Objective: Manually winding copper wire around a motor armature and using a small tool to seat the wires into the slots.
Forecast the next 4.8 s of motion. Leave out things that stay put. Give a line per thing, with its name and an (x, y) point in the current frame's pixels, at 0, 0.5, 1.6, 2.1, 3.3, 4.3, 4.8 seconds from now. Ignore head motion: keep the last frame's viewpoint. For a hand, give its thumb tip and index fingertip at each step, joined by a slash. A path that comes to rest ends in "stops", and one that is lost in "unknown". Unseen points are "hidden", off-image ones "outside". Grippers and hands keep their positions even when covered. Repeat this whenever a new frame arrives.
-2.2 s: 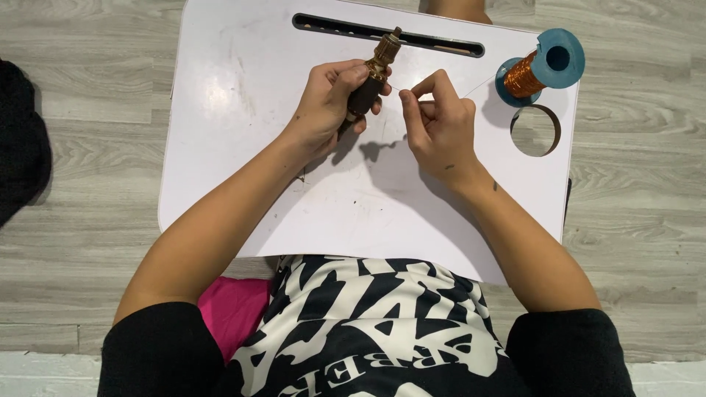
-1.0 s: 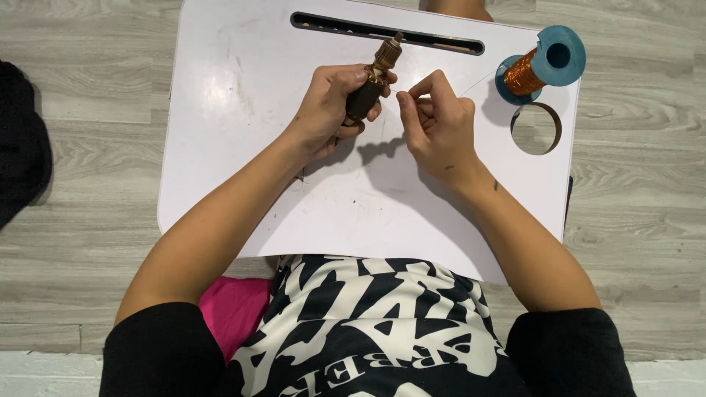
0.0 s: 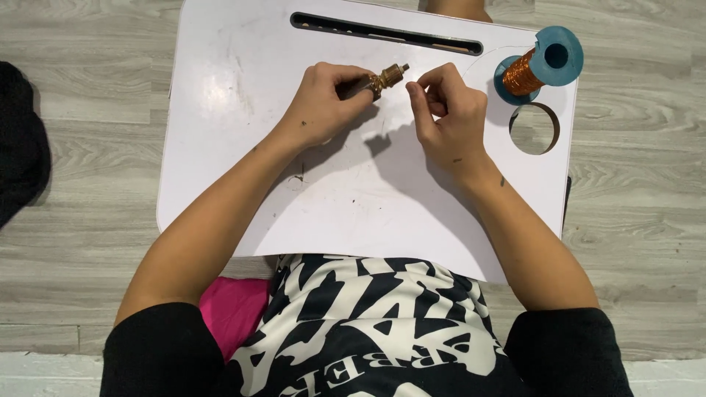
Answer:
motor armature: (364, 87) (351, 76) (348, 77) (355, 90) stops
thin copper wire strand: (407, 84) (444, 56) (420, 62) (400, 53) (394, 69) (395, 93) (412, 75)
left hand: (369, 93)/(380, 88) (359, 89)/(364, 77) (371, 88)/(379, 27) (357, 70)/(348, 18) (371, 92)/(358, 23) (375, 104)/(380, 53) (360, 82)/(353, 30)
right hand: (410, 85)/(420, 94) (448, 57)/(453, 70) (423, 64)/(424, 64) (431, 53)/(435, 54) (391, 105)/(394, 60) (398, 96)/(399, 93) (419, 79)/(420, 75)

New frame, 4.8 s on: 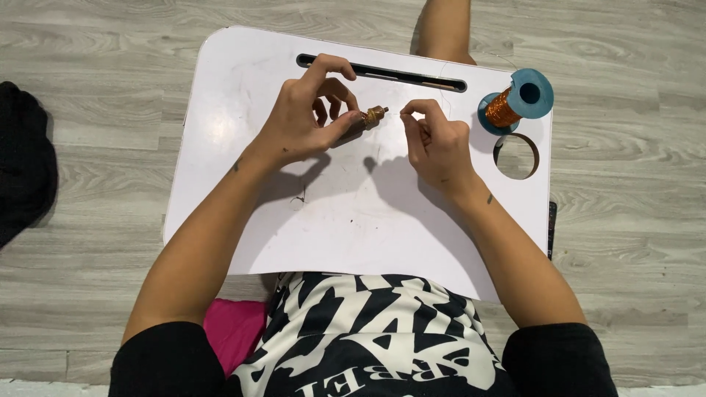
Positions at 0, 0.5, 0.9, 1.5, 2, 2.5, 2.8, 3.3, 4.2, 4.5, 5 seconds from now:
motor armature: (355, 127) (355, 127) (355, 127) (355, 127) (355, 127) (352, 123) (350, 124) (363, 115) (374, 128) (370, 130) (364, 129)
thin copper wire strand: (399, 114) (385, 127) (394, 120) (384, 126) (378, 130) (386, 121) (386, 120) (394, 118) (395, 124) (394, 126) (395, 131)
left hand: (355, 119)/(349, 77) (377, 129)/(390, 104) (370, 123)/(375, 101) (366, 130)/(381, 119) (371, 129)/(385, 114) (351, 128)/(343, 110) (345, 140)/(342, 115) (361, 131)/(352, 91) (383, 127)/(383, 107) (383, 136)/(380, 112) (379, 122)/(377, 105)
right hand: (406, 116)/(407, 113) (392, 124)/(387, 127) (403, 118)/(399, 119) (392, 129)/(385, 123) (387, 130)/(381, 130) (393, 122)/(387, 120) (394, 123)/(386, 120) (397, 122)/(394, 120) (397, 121)/(397, 120) (397, 121)/(396, 123) (399, 127)/(398, 127)

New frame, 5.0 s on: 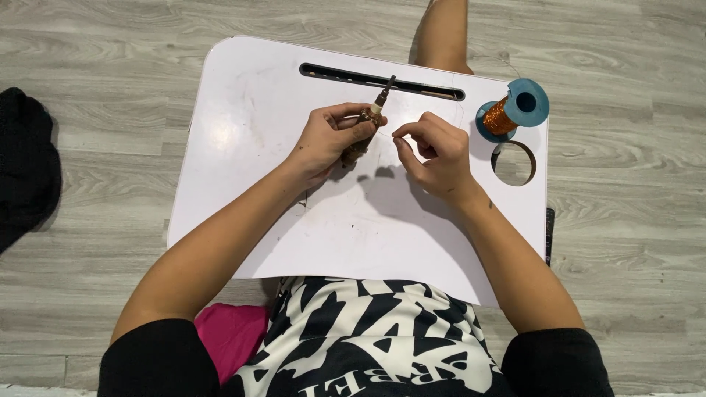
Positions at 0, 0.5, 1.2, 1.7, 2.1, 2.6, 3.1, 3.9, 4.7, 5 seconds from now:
left hand: (377, 128)/(375, 112) (383, 147)/(380, 116) (382, 136)/(379, 111) (382, 133)/(381, 112) (379, 135)/(379, 115) (377, 134)/(382, 117) (378, 134)/(378, 119) (377, 142)/(371, 111) (368, 130)/(377, 116) (372, 132)/(383, 114)

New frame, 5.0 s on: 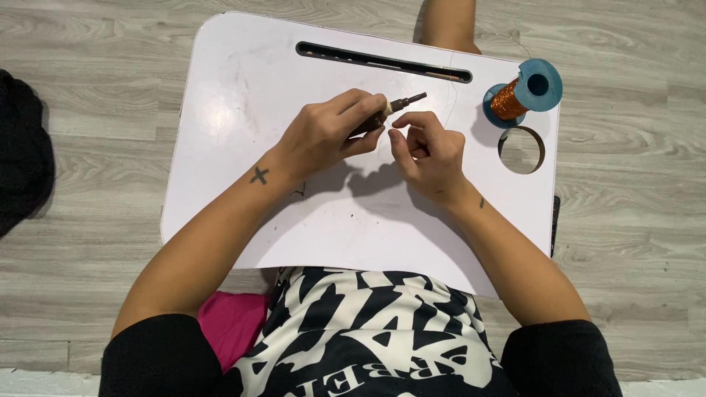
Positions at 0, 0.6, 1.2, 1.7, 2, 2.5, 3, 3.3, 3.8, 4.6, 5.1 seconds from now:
motor armature: (371, 121) (367, 126) (372, 134) (371, 144) (370, 151) (369, 162) (371, 166) (365, 150) (355, 116) (363, 115) (360, 122)
thin copper wire strand: (389, 128) (395, 136) (393, 138) (392, 141) (394, 135) (390, 132) (397, 129) (398, 122) (403, 117) (397, 121) (392, 129)
left hand: (380, 119)/(392, 99) (380, 132)/(383, 112) (373, 137)/(384, 122) (373, 143)/(386, 133) (373, 147)/(385, 139) (374, 166)/(384, 156) (378, 173)/(388, 164) (370, 159)/(381, 145) (367, 128)/(377, 102) (378, 122)/(378, 96) (379, 132)/(379, 106)
right hand: (393, 127)/(396, 126) (398, 136)/(398, 133) (394, 135)/(394, 136) (392, 137)/(393, 135) (388, 137)/(392, 136) (395, 129)/(400, 130) (401, 123)/(406, 125) (407, 117)/(407, 117) (411, 121)/(403, 116) (402, 124)/(404, 125) (395, 134)/(397, 133)

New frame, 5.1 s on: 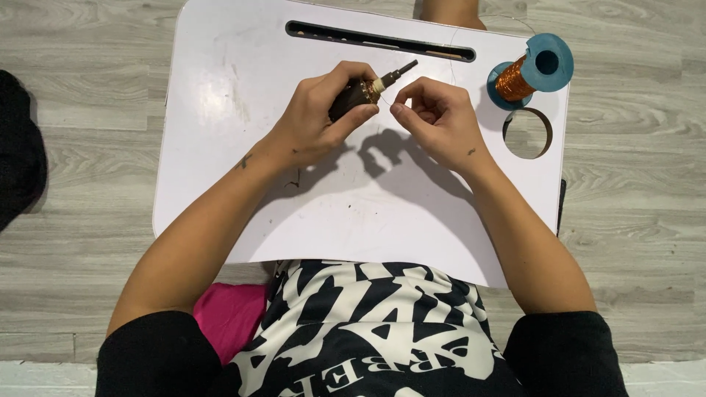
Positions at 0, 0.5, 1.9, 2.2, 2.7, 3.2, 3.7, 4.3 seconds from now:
motor armature: (354, 99) (366, 132) (361, 107) (355, 98) (362, 104) (359, 102) (362, 103) (365, 107)
thin copper wire strand: (390, 106) (392, 109) (386, 115) (384, 113) (388, 109) (382, 107) (378, 111) (376, 117)
left hand: (376, 110)/(375, 81) (380, 147)/(390, 130) (377, 120)/(380, 105) (372, 113)/(375, 96) (376, 118)/(385, 97) (374, 109)/(384, 101) (374, 103)/(382, 112) (362, 107)/(372, 122)
right hand: (394, 111)/(396, 110) (394, 115)/(396, 113) (390, 122)/(389, 120) (390, 120)/(390, 116) (398, 116)/(389, 108) (392, 117)/(385, 105) (391, 120)/(380, 110) (386, 123)/(379, 115)

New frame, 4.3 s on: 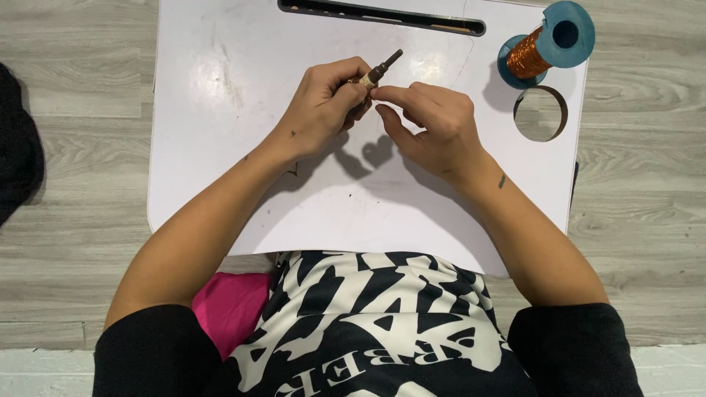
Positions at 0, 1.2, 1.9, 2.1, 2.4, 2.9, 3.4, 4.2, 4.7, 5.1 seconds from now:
motor armature: (361, 87) (362, 91) (359, 93) (360, 94) (356, 105) (350, 107) (353, 123) (374, 152) (365, 133) (356, 114)
thin copper wire strand: (373, 98) (379, 100) (384, 96) (382, 98) (376, 103) (374, 101) (383, 105) (379, 117) (391, 109) (387, 112)
left hand: (358, 87)/(369, 104) (366, 92)/(376, 108) (378, 93)/(380, 109) (372, 91)/(379, 108) (363, 84)/(370, 105) (359, 82)/(367, 106) (361, 106)/(370, 134) (380, 153)/(367, 174) (382, 114)/(380, 142) (365, 86)/(377, 119)
right hand: (384, 104)/(376, 96) (387, 102)/(382, 96) (391, 97)/(388, 92) (388, 103)/(387, 93) (383, 105)/(381, 99) (384, 107)/(380, 97) (387, 108)/(385, 103) (382, 117)/(385, 116) (396, 111)/(399, 108) (391, 119)/(391, 113)

